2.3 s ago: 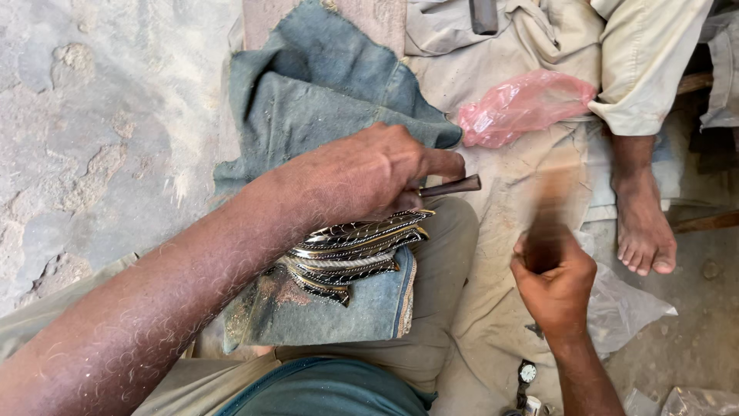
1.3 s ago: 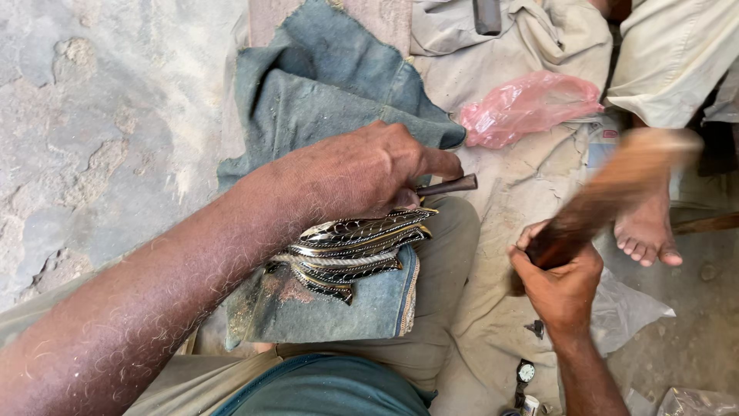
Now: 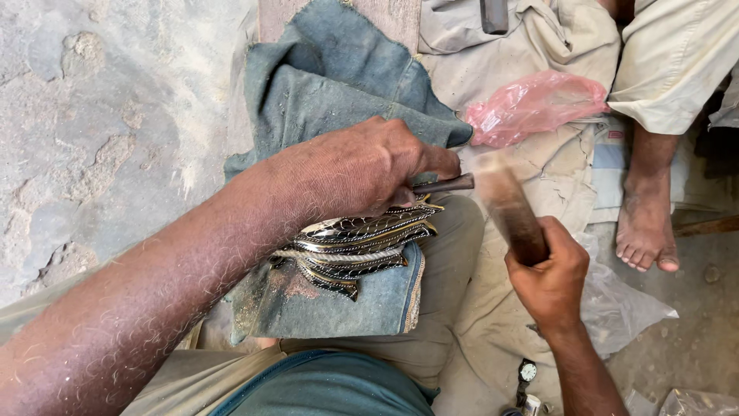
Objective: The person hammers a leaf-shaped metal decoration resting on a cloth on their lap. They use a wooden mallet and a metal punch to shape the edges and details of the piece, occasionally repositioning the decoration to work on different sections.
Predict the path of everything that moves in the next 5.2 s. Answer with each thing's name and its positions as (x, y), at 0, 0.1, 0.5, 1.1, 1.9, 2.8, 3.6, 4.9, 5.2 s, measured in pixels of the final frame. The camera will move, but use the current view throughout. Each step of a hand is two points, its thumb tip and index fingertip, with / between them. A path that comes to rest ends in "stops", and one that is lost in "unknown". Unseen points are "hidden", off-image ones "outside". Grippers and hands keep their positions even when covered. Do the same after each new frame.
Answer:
wooden mallet stick: (512, 211) (580, 206) (566, 202) (563, 198) (538, 198) (609, 201) (587, 191) (605, 184) (519, 194)
dark metal punch: (440, 185) (438, 184) (433, 184) (429, 184) (428, 185) (422, 186) (412, 183) (399, 186) (396, 185)
left hand: (421, 210)/(466, 169) (414, 207)/(457, 164) (410, 204)/(454, 160) (411, 201)/(454, 160) (405, 212)/(450, 169) (402, 203)/(446, 163) (389, 208)/(431, 163) (379, 197)/(427, 162) (377, 202)/(416, 165)
right hand: (510, 245)/(519, 235) (505, 243)/(525, 232) (504, 242)/(521, 231) (509, 239)/(528, 226) (510, 242)/(523, 229) (510, 238)/(533, 226) (514, 235)/(532, 224) (509, 230)/(529, 225) (528, 224)/(537, 218)

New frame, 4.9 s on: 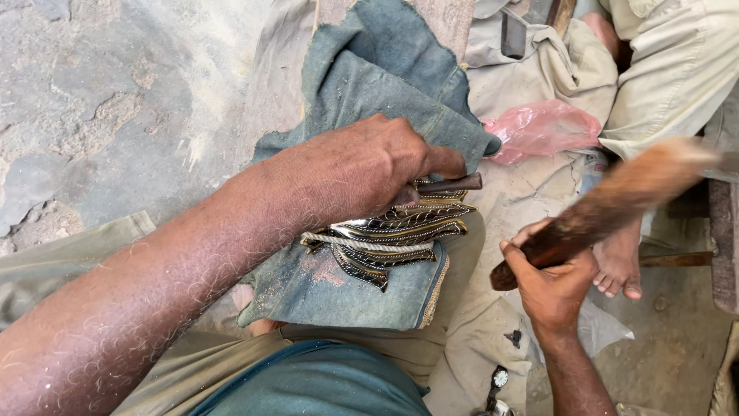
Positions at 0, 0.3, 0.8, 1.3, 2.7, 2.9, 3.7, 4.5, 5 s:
wooden mallet stick: (598, 211) (520, 212) (554, 196) (620, 200) (511, 189) (522, 175) (590, 146) (547, 141) (534, 148)
dark metal punch: (446, 185) (443, 184) (435, 176) (431, 178) (406, 171) (401, 163) (402, 162) (390, 160) (369, 157)
left hand: (426, 192)/(475, 167) (423, 197)/(464, 169) (412, 195)/(453, 167) (412, 201)/(452, 165) (397, 196)/(422, 168) (393, 194)/(420, 151) (391, 195)/(404, 160) (380, 195)/(396, 154) (374, 188)/(391, 145)
right hand: (510, 242)/(529, 240) (523, 240)/(535, 235) (520, 242)/(536, 226) (528, 236)/(545, 228) (541, 233)/(549, 211) (544, 225)/(556, 200) (555, 199)/(579, 188) (534, 195)/(555, 172) (531, 209)/(547, 181)

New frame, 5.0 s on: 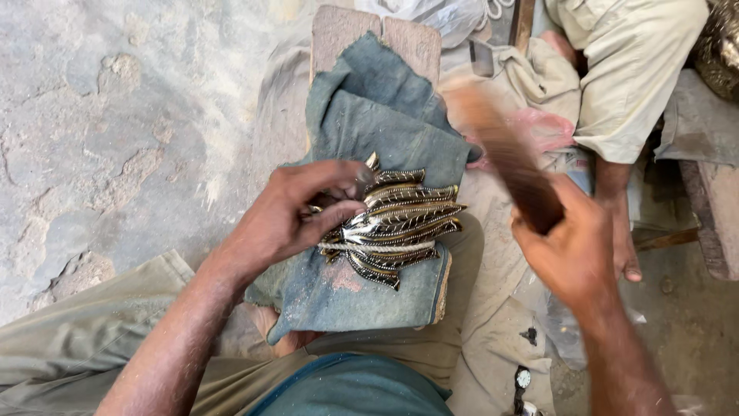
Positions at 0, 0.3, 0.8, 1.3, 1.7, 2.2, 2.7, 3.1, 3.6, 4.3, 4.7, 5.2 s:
wooden mallet stick: (508, 159) (593, 316) (577, 211) (531, 187) (500, 191) (556, 178) (488, 199) (517, 186) (499, 183) (550, 160) (502, 163) (571, 134)
dark metal punch: (360, 184) (388, 145) (431, 161) (430, 164) (425, 166) (422, 167) (422, 168) (424, 168) (418, 164) (408, 164) stops
left hand: (367, 210)/(378, 171) (386, 180)/(394, 137) (408, 183)/(434, 147) (410, 186)/(436, 152) (407, 187)/(434, 152) (402, 186)/(431, 153) (403, 189)/(430, 156) (400, 190)/(437, 153) (401, 187)/(433, 149) (388, 187)/(414, 152) (387, 185)/(418, 149) (392, 189)/(408, 156)
right hand: (514, 214)/(524, 188) (448, 292)/(480, 278) (490, 260)/(513, 242) (505, 241)/(517, 223) (505, 245)/(510, 225) (507, 238)/(517, 218) (514, 245)/(517, 227) (501, 240)/(504, 223) (508, 235)/(513, 215) (502, 221)/(514, 197) (504, 224)/(510, 206) (509, 217)/(521, 193)

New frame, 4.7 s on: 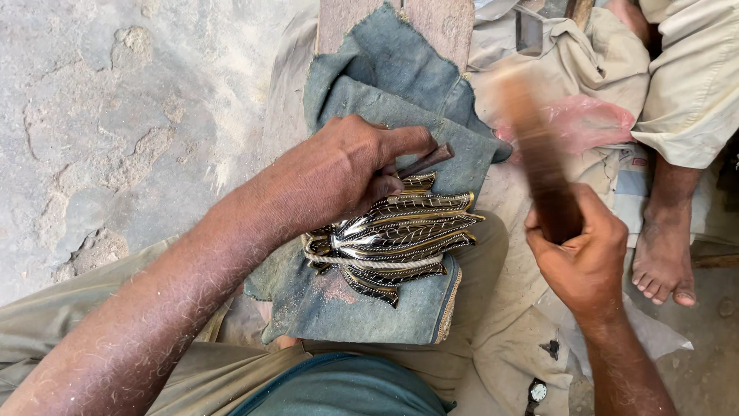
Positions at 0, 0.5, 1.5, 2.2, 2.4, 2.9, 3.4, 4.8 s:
wooden mallet stick: (538, 159) (629, 131) (517, 148) (539, 112) (520, 121) (581, 89) (592, 69) (608, 54)
dark metal punch: (423, 163) (425, 158) (419, 150) (402, 147) (400, 143) (392, 149) (393, 146) (378, 152)
left hand: (402, 183)/(439, 144) (407, 188)/(427, 150) (397, 181)/(423, 136) (392, 178)/(405, 134) (388, 177)/(406, 129) (389, 181)/(405, 129) (384, 181)/(401, 130) (372, 188)/(383, 136)
right hand: (534, 229)/(544, 210) (541, 224)/(558, 197) (547, 219)/(549, 193) (548, 185)/(565, 161) (553, 199)/(559, 169) (554, 182)/(574, 157) (563, 186)/(577, 157) (572, 163)/(582, 136)

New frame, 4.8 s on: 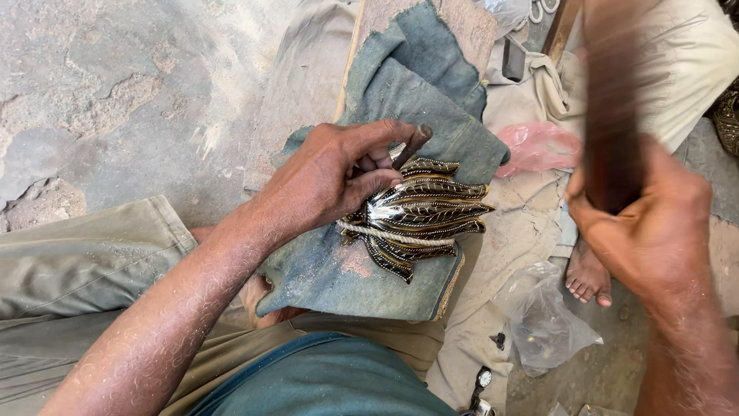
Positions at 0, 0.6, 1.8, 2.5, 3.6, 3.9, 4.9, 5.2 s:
wooden mallet stick: (613, 104) (616, 115) (572, 287) (493, 234) (482, 232) (491, 223) (482, 222) (530, 221)
dark metal punch: (410, 148) (399, 146) (465, 163) (468, 177) (461, 180) (460, 175) stops
left hand: (397, 181)/(418, 134) (392, 181)/(403, 136) (438, 181)/(473, 156) (451, 189)/(481, 167) (434, 187)/(477, 170) (437, 184)/(476, 164) (430, 185)/(471, 162) (427, 184)/(473, 159)
right hand: (570, 185)/(581, 164) (592, 181)/(601, 161) (470, 290)/(498, 282) (493, 277)/(513, 262) (475, 263)/(489, 264) (473, 262)/(488, 261) (474, 254)/(490, 250) (478, 255)/(494, 251)

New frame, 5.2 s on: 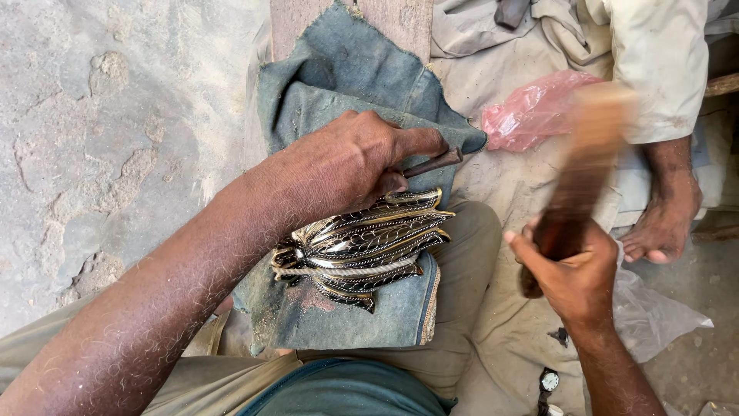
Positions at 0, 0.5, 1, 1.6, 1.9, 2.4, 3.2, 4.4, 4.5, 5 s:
wooden mallet stick: (577, 185) (603, 182) (521, 189) (586, 182) (592, 186) (586, 205) (479, 277) (494, 298) (487, 295) (499, 285)
dark metal punch: (431, 165) (430, 169) (420, 168) (419, 166) (433, 148) (442, 160) (268, 278) (375, 253) (375, 204) (421, 219)
left hand: (402, 186)/(449, 143) (406, 187)/(456, 150) (401, 184)/(450, 146) (394, 188)/(439, 147) (413, 175)/(437, 134) (417, 180)/(446, 146) (275, 289)/(270, 267) (346, 266)/(363, 241) (372, 239)/(370, 215) (394, 241)/(421, 215)
right hand: (515, 240)/(536, 231) (510, 237)/(529, 235) (514, 239)/(535, 226) (518, 234)/(537, 236) (514, 242)/(529, 234) (536, 240)/(552, 237) (456, 287)/(463, 273) (464, 307)/(475, 294) (459, 303)/(470, 289) (466, 321)/(481, 297)

